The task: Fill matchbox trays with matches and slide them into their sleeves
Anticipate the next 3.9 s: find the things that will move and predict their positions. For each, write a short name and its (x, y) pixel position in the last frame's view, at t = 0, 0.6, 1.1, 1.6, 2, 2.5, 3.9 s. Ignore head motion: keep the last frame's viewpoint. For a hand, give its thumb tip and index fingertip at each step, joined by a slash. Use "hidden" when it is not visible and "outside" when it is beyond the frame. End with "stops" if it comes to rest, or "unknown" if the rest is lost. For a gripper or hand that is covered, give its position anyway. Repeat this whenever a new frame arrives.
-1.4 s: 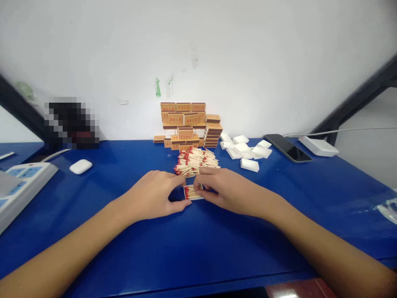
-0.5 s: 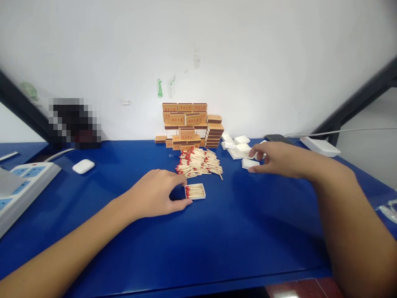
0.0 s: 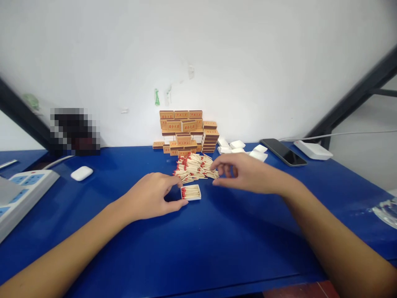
white matchbox tray: (191, 193) (192, 186) (228, 148) (234, 144) (233, 146) (223, 145) (196, 174)
orange printed matchbox sleeve: (210, 124) (210, 124) (210, 124) (212, 126) (213, 122) (185, 155) (177, 177)
left hand: (186, 202)/(179, 194) (188, 195)/(185, 180) (207, 129)/(205, 130) (216, 136)/(210, 129) (212, 141)/(206, 130) (189, 164)/(182, 154) (176, 187)/(174, 171)
right hand: (215, 182)/(213, 172) (203, 195)/(201, 185) (236, 156)/(238, 151) (240, 152)/(241, 147) (238, 153)/(240, 148) (232, 155)/(232, 148) (206, 183)/(205, 173)

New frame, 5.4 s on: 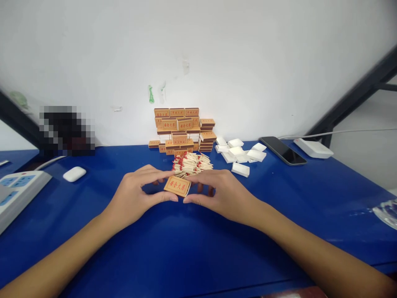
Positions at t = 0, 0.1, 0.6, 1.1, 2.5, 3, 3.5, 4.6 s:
orange printed matchbox sleeve: (177, 186) (178, 184) (180, 197) (142, 152) (152, 149) stops
white matchbox tray: (241, 170) (241, 170) (241, 170) (241, 170) (233, 167) (188, 197) (188, 196) (186, 193)
bunch of red-tipped matches: hidden hidden hidden hidden hidden hidden (188, 168) (188, 178)
left hand: (179, 196)/(178, 172) (176, 196)/(178, 173) (179, 209)/(181, 185) (143, 156)/(140, 150) (169, 185)/(166, 183) (183, 208)/(175, 194) (185, 206)/(179, 196) (183, 202)/(179, 194)
right hand: (185, 201)/(181, 185) (186, 199)/(181, 182) (187, 209)/(184, 188) (196, 178)/(196, 176) (235, 173)/(242, 173) (191, 191)/(189, 190) (190, 172)/(193, 169) (191, 179)/(196, 184)

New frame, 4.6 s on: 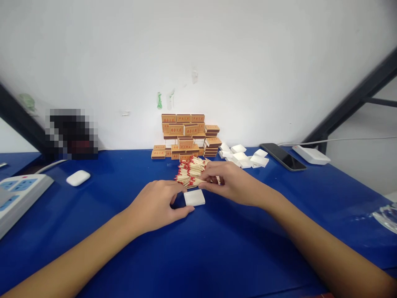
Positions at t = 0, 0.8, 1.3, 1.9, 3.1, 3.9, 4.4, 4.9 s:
bunch of red-tipped matches: (197, 182) (195, 200) stops
left hand: (192, 207)/(187, 199) (193, 211)/(186, 201) (192, 210)/(185, 203) (192, 210)/(186, 202) (191, 211)/(182, 205) (191, 211)/(181, 206) (191, 210)/(186, 202) (191, 211)/(184, 202)
right hand: (200, 183)/(205, 189) (201, 200)/(200, 204) (195, 203)/(195, 205) (201, 199)/(198, 203) (197, 202)/(197, 204) (199, 199)/(199, 205) (200, 170)/(198, 170) (194, 167)/(195, 164)

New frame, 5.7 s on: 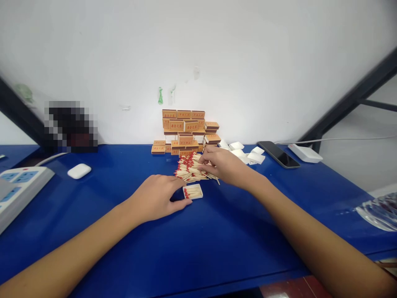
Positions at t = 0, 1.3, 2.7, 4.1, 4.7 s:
bunch of red-tipped matches: (196, 164) (195, 180) (193, 189) stops
right hand: (200, 166)/(203, 169) (206, 187)/(208, 188) (203, 185)/(205, 189) (199, 185)/(201, 188) (197, 189)/(199, 193)

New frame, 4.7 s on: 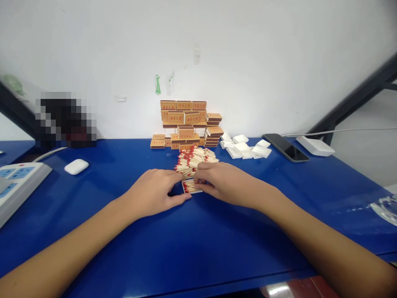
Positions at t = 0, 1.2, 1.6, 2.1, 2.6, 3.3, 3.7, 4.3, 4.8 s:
left hand: (189, 195)/(177, 191) (188, 194)/(177, 191) (188, 194)/(177, 190) (189, 194)/(178, 190) (189, 194)/(182, 186) (188, 194)/(178, 190) (188, 194)/(178, 189) (188, 194)/(181, 187) (188, 194)/(184, 185)
right hand: (198, 185)/(199, 189) (197, 183)/(199, 186) (198, 182)/(197, 188) (197, 183)/(197, 185) (200, 183)/(201, 187) (195, 183)/(195, 188) (197, 182)/(195, 186) (194, 184)/(193, 187) (211, 163)/(211, 165)

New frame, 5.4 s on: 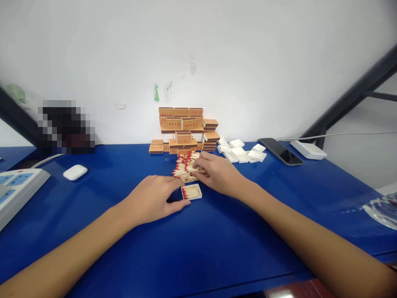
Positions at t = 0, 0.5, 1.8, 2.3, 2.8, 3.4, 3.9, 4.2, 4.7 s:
left hand: (187, 200)/(183, 190) (188, 200)/(182, 191) (186, 201)/(175, 198) (187, 201)/(176, 197) (186, 200)/(175, 198) (187, 200)/(183, 190) stops
right hand: (195, 171)/(197, 171) (197, 170)/(198, 170) (196, 187)/(196, 186) (196, 187)/(199, 188) (194, 187)/(196, 188) (198, 170)/(198, 172) stops

